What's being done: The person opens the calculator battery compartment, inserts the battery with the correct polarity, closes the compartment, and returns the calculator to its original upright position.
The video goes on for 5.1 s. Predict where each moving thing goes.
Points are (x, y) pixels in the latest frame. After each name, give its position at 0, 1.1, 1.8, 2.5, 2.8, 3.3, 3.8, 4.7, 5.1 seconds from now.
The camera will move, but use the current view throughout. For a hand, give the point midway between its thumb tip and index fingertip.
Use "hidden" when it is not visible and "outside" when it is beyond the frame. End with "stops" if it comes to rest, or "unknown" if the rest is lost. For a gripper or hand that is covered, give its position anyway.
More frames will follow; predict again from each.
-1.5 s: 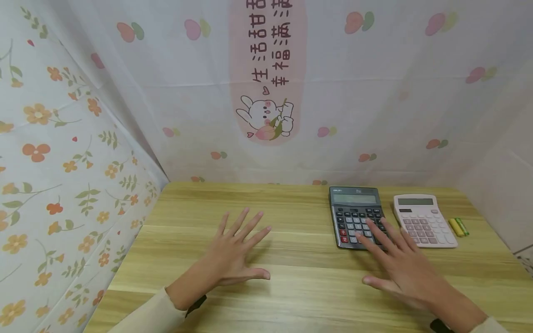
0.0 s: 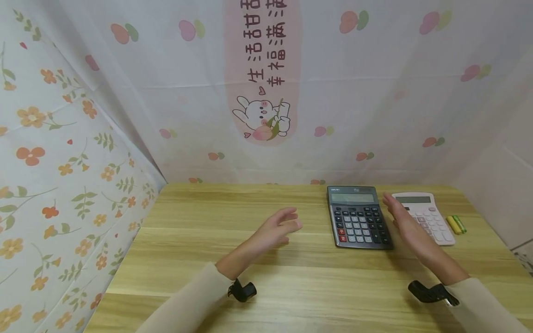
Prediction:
black desktop calculator: (358, 217) (358, 217) (357, 218) (351, 223) (347, 225) (339, 229) (327, 232) (313, 238) (308, 240)
left hand: (302, 216) (337, 220) (337, 228) (331, 228) (330, 230) (318, 232) (307, 236) (291, 240) (285, 240)
right hand: (392, 197) (377, 199) (378, 203) (375, 207) (372, 209) (364, 213) (355, 218) (339, 225) (334, 227)

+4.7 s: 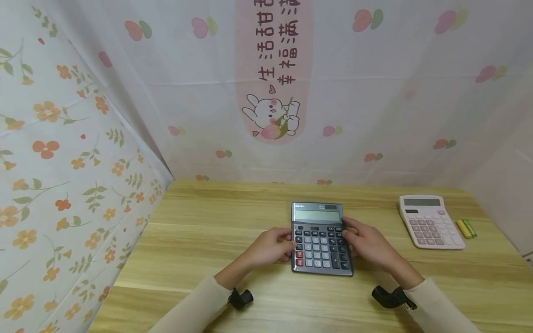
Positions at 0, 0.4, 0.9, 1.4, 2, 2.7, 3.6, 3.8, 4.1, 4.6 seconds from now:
black desktop calculator: (320, 238) (315, 240) (309, 241) (307, 242) (306, 245) (304, 247) stops
left hand: (298, 239) (291, 240) (286, 241) (284, 242) (283, 246) (280, 249) (279, 256) (279, 262) (278, 268) (276, 270)
right hand: (347, 226) (341, 227) (336, 229) (335, 230) (334, 232) (331, 235) (335, 226) (335, 223) (333, 218) (327, 214)

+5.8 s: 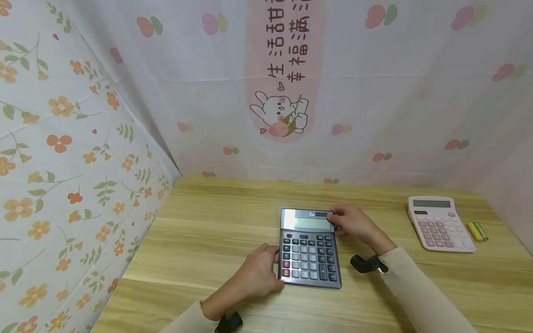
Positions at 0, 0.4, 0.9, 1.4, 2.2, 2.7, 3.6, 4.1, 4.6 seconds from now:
black desktop calculator: (309, 246) (309, 246) (309, 246) (309, 245) (309, 243) (309, 241) (308, 236) (308, 232) (307, 229)
left hand: (284, 274) (283, 272) (284, 269) (286, 270) (285, 262) (284, 257) (281, 251) (279, 245) (279, 239)
right hand: (330, 218) (330, 219) (331, 218) (331, 218) (335, 217) (338, 216) (342, 216) stops

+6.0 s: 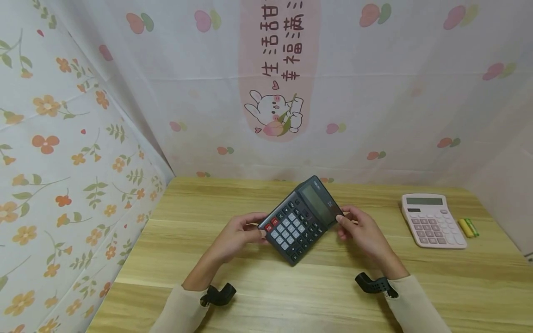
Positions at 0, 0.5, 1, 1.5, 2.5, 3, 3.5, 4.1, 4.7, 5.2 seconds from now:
black desktop calculator: (301, 222) (301, 221) (304, 220) (308, 218) (313, 237) (313, 240) (312, 242) (307, 242) (305, 242) (303, 244)
left hand: (271, 226) (273, 227) (276, 229) (280, 235) (282, 251) (283, 251) (282, 249) (281, 247) (280, 245) (278, 244)
right hand: (340, 216) (342, 216) (344, 208) (343, 211) (339, 222) (340, 221) (339, 222) (341, 222) (340, 229) (338, 229)

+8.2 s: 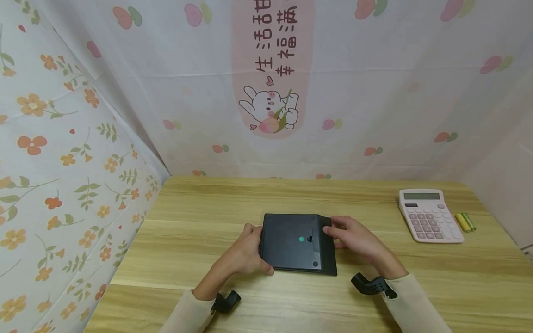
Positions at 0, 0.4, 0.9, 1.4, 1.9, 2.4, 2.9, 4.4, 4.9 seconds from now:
left hand: (271, 251) (271, 250) (271, 250) (271, 249) (270, 249) (271, 248) (271, 246) (292, 241) (293, 246)
right hand: (330, 225) (330, 225) (330, 225) (331, 225) (333, 225) (333, 224) (331, 225) (314, 241) (312, 243)

